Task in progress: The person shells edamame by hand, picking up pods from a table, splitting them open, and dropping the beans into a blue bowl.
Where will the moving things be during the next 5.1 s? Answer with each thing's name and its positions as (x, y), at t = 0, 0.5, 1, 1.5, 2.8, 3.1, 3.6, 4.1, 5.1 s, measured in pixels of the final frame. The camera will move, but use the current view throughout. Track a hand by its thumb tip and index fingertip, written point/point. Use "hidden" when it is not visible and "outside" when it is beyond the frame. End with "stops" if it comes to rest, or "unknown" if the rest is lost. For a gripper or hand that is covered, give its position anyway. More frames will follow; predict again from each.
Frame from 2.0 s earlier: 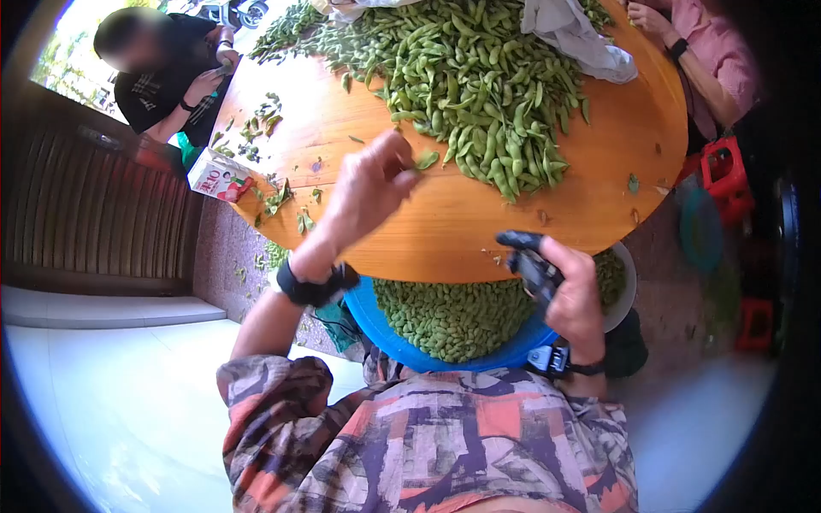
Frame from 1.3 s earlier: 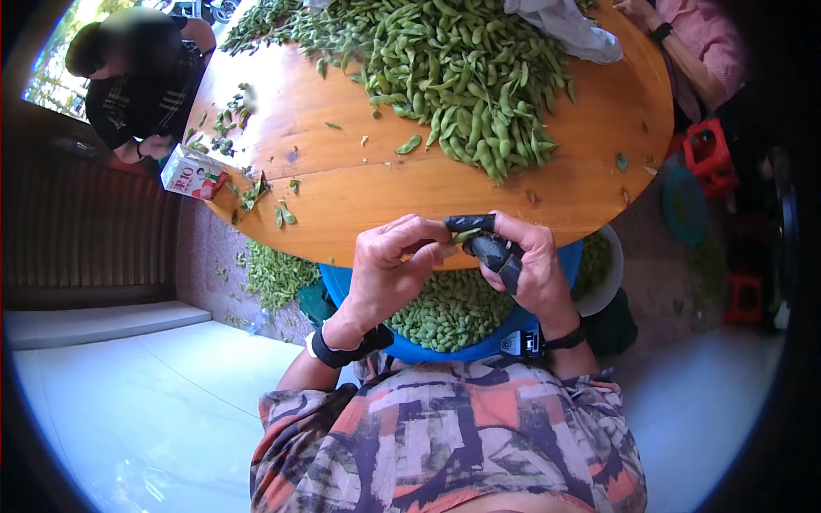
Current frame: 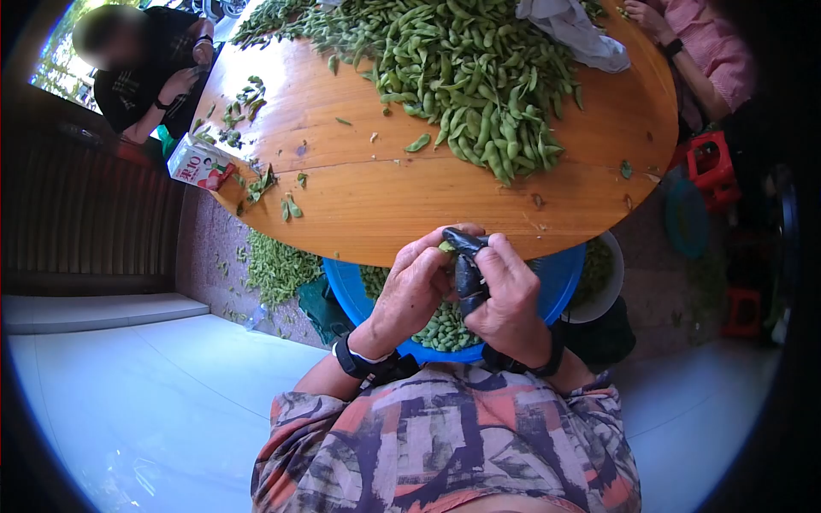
green edamame pod: (448, 246) (581, 301) hidden hidden hidden hidden hidden hidden hidden
green edamame pod: (332, 64) (332, 64) (329, 73) (326, 79) (479, 232) (485, 256) (468, 244) (451, 244) (501, 240)
left hand: (447, 253)/(472, 233) (476, 351)/(496, 334) (334, 69)/(331, 64) (328, 84)/(318, 84) (463, 244)/(461, 239) (467, 266)/(470, 257) (460, 242)/(470, 251) (452, 242)/(468, 231) (468, 279)/(487, 277)
right hand: (472, 283)/(470, 248) (597, 296)/(591, 271) (659, 307)/(655, 275) (539, 273)/(526, 247) (495, 245)/(480, 222) (507, 259)/(485, 252) (487, 267)/(479, 245) (480, 263)/(479, 242) (531, 244)/(510, 225)

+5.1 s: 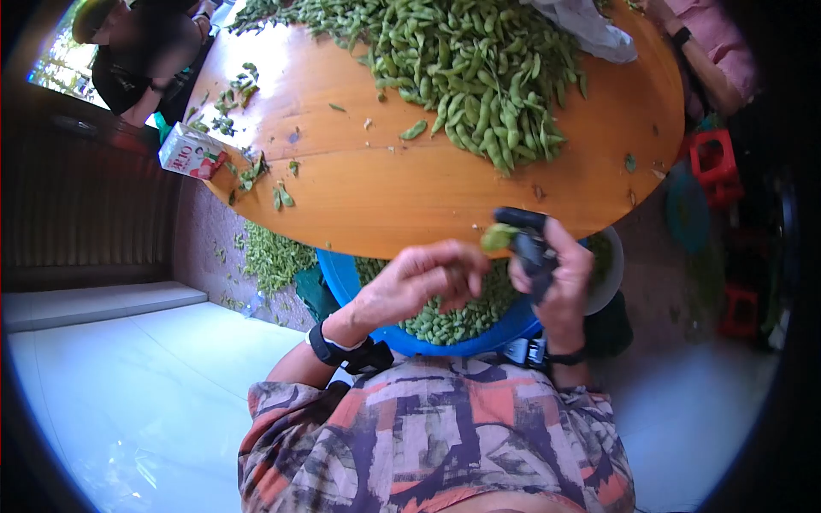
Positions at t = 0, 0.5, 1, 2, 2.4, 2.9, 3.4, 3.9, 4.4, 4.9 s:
green edamame pod: hidden hidden (412, 99) (481, 243) (469, 236) (449, 229) (463, 210) (471, 211) (466, 224) (569, 249)
left hand: (463, 275)/(483, 272) (349, 42)/(346, 39) (410, 125)/(397, 117) (463, 257)/(460, 246) (476, 251)/(463, 228) (445, 236)/(457, 220) (482, 241)/(471, 230) (464, 213)/(478, 203) (457, 222)/(477, 218) (484, 288)/(503, 284)
right hand: (530, 240)/(508, 219) (676, 303)/(681, 276) (592, 228)/(569, 213) (516, 239)/(482, 235) (498, 267)/(488, 241) (476, 271)/(470, 234) (466, 245)/(482, 222) (497, 243)/(490, 213) (489, 246)/(489, 223) (620, 266)/(577, 227)

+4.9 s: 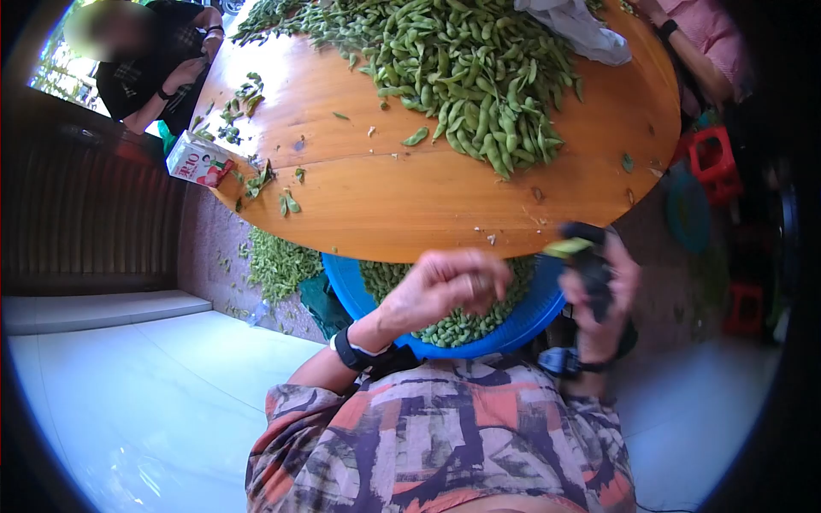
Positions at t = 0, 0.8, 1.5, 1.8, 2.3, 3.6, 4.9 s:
thin green edamame pod: hidden hidden hidden hidden hidden (482, 223) (446, 282)
left hand: (487, 287)/(506, 283) (385, 103)/(385, 95) (295, 130)/(291, 134) (375, 131)/(384, 110) (291, 122)/(289, 124) (460, 220)/(462, 213) (428, 288)/(438, 282)
right hand: (619, 260)/(576, 225) (656, 268)/(657, 243) (650, 274)/(651, 247) (648, 272)/(649, 243) (643, 272)/(643, 244) (496, 244)/(483, 209) (519, 274)/(513, 244)

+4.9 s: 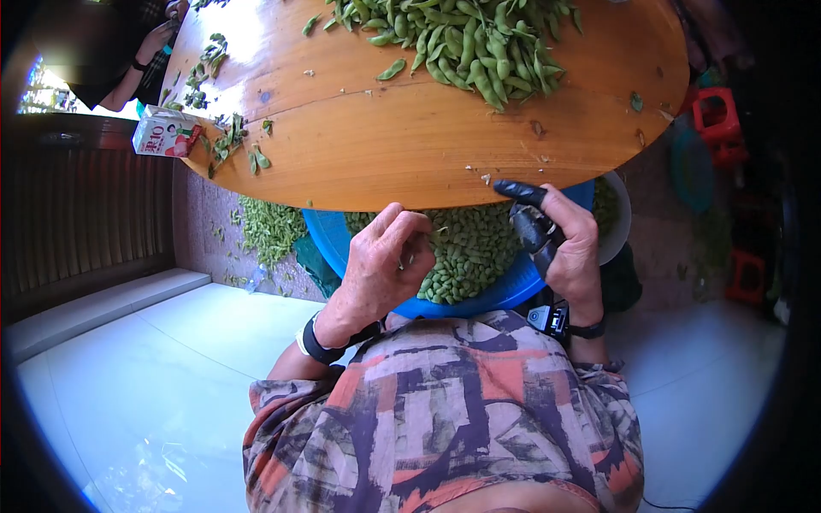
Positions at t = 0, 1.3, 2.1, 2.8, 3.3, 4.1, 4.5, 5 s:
green edamame pod: (310, 24) (311, 19) (461, 187) (465, 186) (467, 185) (461, 201) (452, 197) (447, 197)
left hand: (415, 239)/(426, 232) (310, 27)/(305, 25) (450, 196)/(453, 197) (449, 190)/(453, 203) (441, 183)/(443, 194) (464, 212)/(456, 194) (437, 206)/(454, 190) (439, 201)/(467, 170)
right hand: (521, 220)/(511, 186) (681, 234)/(686, 209) (487, 219)/(461, 179) (497, 212)/(467, 186) (485, 213)/(458, 182) (482, 234)/(473, 211) (481, 234)/(472, 203) (466, 234)/(469, 199)

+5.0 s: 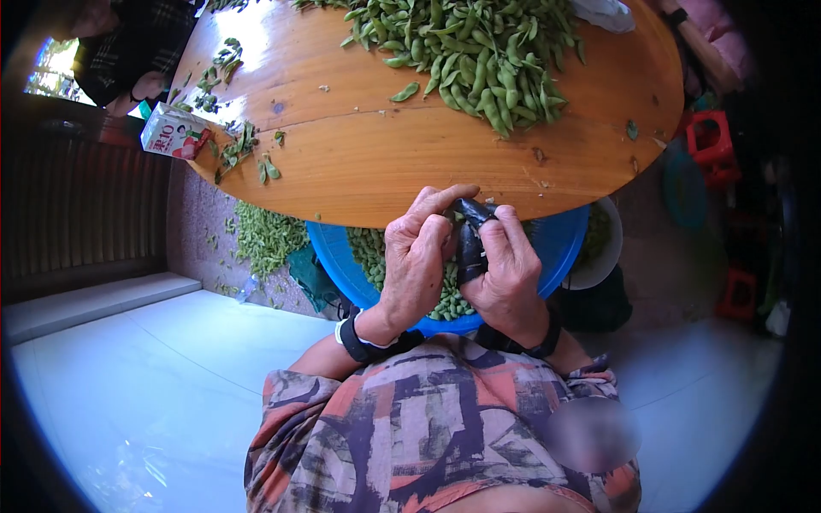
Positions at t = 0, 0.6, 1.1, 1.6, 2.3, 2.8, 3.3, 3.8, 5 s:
green edamame pod: (457, 217) (461, 203) (455, 205) (470, 212) (484, 213) hidden hidden hidden hidden
green edamame pod: hidden hidden hidden hidden hidden hidden hidden (462, 160) (453, 237)
left hand: (447, 220)/(474, 192) (457, 216)/(468, 183) (444, 211)/(461, 191) (451, 221)/(441, 162) (452, 244)/(475, 198) (346, 20)/(351, 15) (345, 24)/(353, 21) (449, 179)/(432, 145) (439, 246)/(450, 225)
right hand: (470, 252)/(475, 219) (484, 227)/(486, 202) (474, 244)/(479, 222) (491, 231)/(489, 204) (500, 214)/(485, 202) (648, 251)/(655, 236) (648, 216)/(638, 195) (489, 183)/(455, 162) (471, 246)/(464, 198)

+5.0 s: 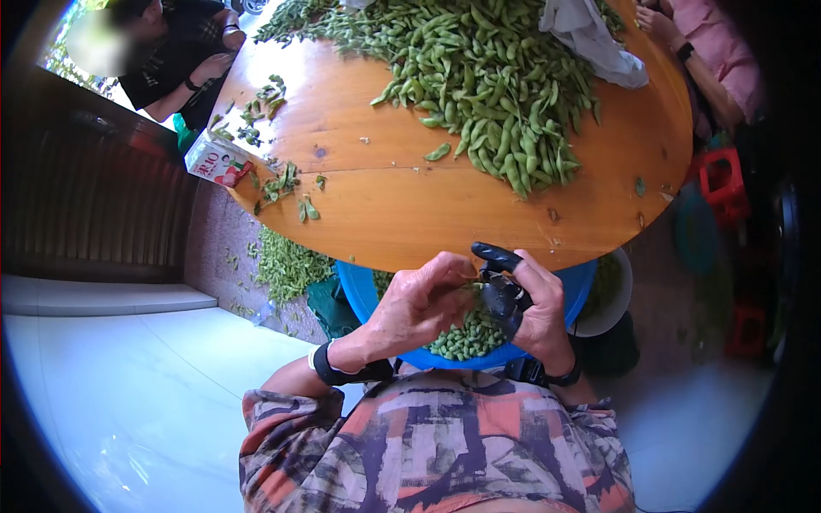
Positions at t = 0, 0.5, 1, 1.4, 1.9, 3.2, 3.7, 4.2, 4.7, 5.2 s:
green edamame pod: (472, 287) (637, 262) hidden hidden hidden hidden hidden hidden hidden hidden
green edamame pod: hidden hidden (391, 94) (458, 143) (504, 228) (491, 241) (495, 243) hidden hidden hidden
green edamame pod: hidden hidden hidden hidden hidden hidden hidden hidden (378, 86) (500, 236)
left hand: (459, 294)/(471, 276) (420, 152)/(428, 149) (387, 96)/(379, 94) (452, 149)/(460, 143) (493, 235)/(487, 234) (490, 246)/(489, 250) (486, 242)/(509, 240) (393, 150)/(409, 142) (380, 96)/(373, 91) (488, 250)/(488, 241)
right hand: (488, 295)/(484, 254) (665, 271)/(650, 250) (670, 272)/(673, 256) (581, 249)/(560, 219) (520, 241)/(504, 217) (506, 274)/(510, 250) (514, 259)/(507, 233) (668, 296)/(674, 277) (666, 283)/(669, 266) (531, 260)/(511, 235)

